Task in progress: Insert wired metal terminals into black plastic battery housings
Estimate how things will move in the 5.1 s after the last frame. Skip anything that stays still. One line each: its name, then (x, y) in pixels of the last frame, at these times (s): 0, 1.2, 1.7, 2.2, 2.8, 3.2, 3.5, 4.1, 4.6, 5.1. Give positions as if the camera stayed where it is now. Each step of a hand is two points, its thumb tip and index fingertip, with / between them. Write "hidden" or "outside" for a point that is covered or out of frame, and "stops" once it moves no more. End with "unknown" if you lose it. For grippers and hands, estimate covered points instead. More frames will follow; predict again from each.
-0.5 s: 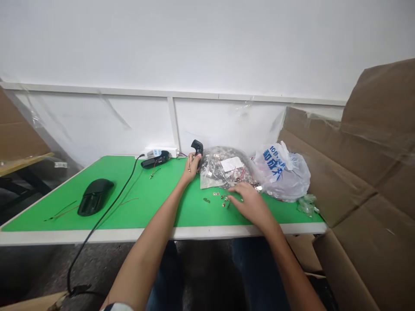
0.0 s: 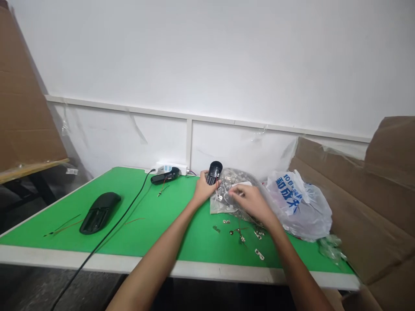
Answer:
black plastic battery housing: (213, 173) (214, 173) (222, 175) (222, 176) (225, 172) (224, 172) (224, 172) (220, 175) (220, 178) (219, 179)
metal terminal with red wire: (230, 191) (228, 178) (225, 184) (225, 183) (227, 182) (226, 180) stops
left hand: (220, 181)/(210, 173) (221, 181)/(214, 175) (224, 183)/(221, 172) (225, 184)/(221, 173) (224, 182)/(223, 171) (224, 178)/(222, 173) (225, 178)/(223, 174) (230, 184)/(225, 177) (227, 189)/(225, 172) (226, 190)/(224, 172)
right hand: (230, 192)/(227, 195) (231, 178)/(228, 178) (226, 184)/(224, 185) (226, 184)/(224, 185) (228, 182)/(226, 184) (226, 180)/(225, 182) (224, 179)/(224, 183) (230, 183)/(230, 187) (228, 186)/(228, 189) (227, 186)/(227, 189)

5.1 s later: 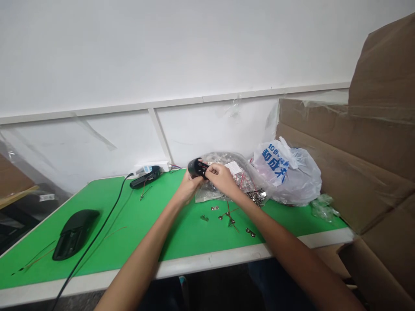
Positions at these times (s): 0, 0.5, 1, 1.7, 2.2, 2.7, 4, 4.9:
metal terminal with red wire: (204, 165) (205, 167) (205, 167) (204, 167) (205, 166) (205, 168) (206, 173) (207, 173)

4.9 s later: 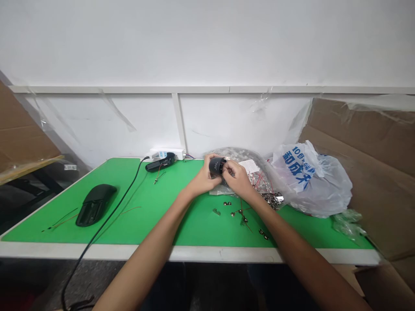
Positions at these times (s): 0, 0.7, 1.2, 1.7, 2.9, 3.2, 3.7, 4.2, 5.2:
black plastic battery housing: (217, 167) (218, 169) (218, 169) (217, 169) (216, 168) (216, 168) (216, 168) (208, 152) (221, 168)
left hand: (223, 179)/(220, 158) (222, 179)/(226, 160) (224, 177)/(226, 160) (222, 177)/(225, 159) (224, 177)/(224, 159) (224, 177)/(224, 160) (224, 177)/(224, 159) (220, 160)/(215, 151) (219, 163)/(228, 169)
right hand: (224, 171)/(227, 174) (225, 172)/(227, 175) (224, 172)/(227, 174) (223, 171)/(225, 174) (223, 171)/(226, 174) (224, 171)/(226, 175) (223, 170)/(226, 174) (232, 157)/(231, 158) (227, 158)/(226, 155)

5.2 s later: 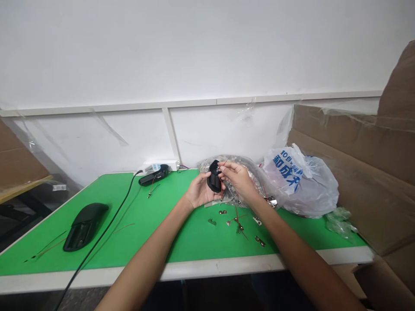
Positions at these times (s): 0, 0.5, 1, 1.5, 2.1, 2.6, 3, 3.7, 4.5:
metal terminal with red wire: (220, 180) (221, 181) (221, 183) (222, 185) (221, 186) stops
right hand: (218, 168)/(218, 165) (217, 171)/(217, 172) (216, 173)/(216, 174) (218, 173)/(217, 175) (217, 173)/(216, 177) (217, 175)/(216, 178) stops

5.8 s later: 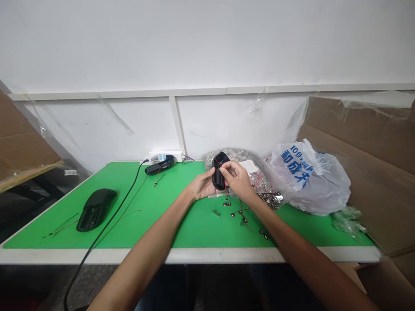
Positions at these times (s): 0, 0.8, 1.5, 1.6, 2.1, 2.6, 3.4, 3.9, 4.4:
black plastic battery housing: (220, 170) (211, 170) (210, 171) (209, 171) (210, 172) (210, 163) (219, 168) (221, 169) (221, 172)
metal terminal with red wire: (226, 182) (216, 180) (214, 179) (213, 180) (213, 179) (217, 167) (219, 162) (220, 165) (220, 168)
left hand: (217, 169)/(223, 174) (208, 181)/(218, 176) (208, 182)/(216, 176) (208, 183)/(215, 177) (208, 185)/(216, 176) (213, 167)/(217, 169) (217, 161)/(225, 171) (221, 162)/(224, 170) (221, 167)/(221, 172)
right hand: (219, 168)/(221, 171) (216, 172)/(214, 174) (215, 174)/(215, 173) (214, 175)/(214, 174) (216, 176)/(215, 176) (218, 168)/(219, 167) (221, 166)/(221, 166) (221, 168)/(220, 169) (220, 171)/(220, 175)

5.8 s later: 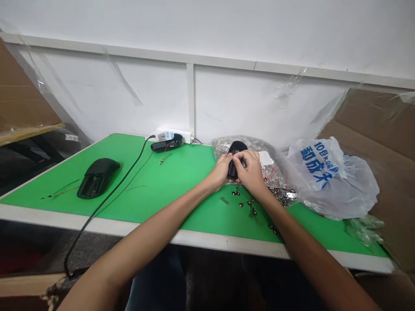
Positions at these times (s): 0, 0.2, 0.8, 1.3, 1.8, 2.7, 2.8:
black plastic battery housing: (235, 158) (236, 159) (235, 156) (241, 153) (252, 151) (244, 153) (243, 153)
metal terminal with red wire: (233, 156) (234, 158) (233, 154) (243, 163) (255, 173) (262, 167) (261, 167)
left hand: (234, 154)/(234, 158) (233, 156)/(234, 159) (230, 147)/(240, 154) (244, 150)/(240, 144) (243, 152)/(244, 141) (249, 162)/(249, 143) (249, 161)/(249, 143)
right hand: (235, 157)/(234, 162) (235, 159)/(234, 163) (233, 158)/(234, 156) (245, 150)/(245, 154) (250, 147)/(246, 149) (243, 147)/(247, 158) (243, 146)/(246, 160)

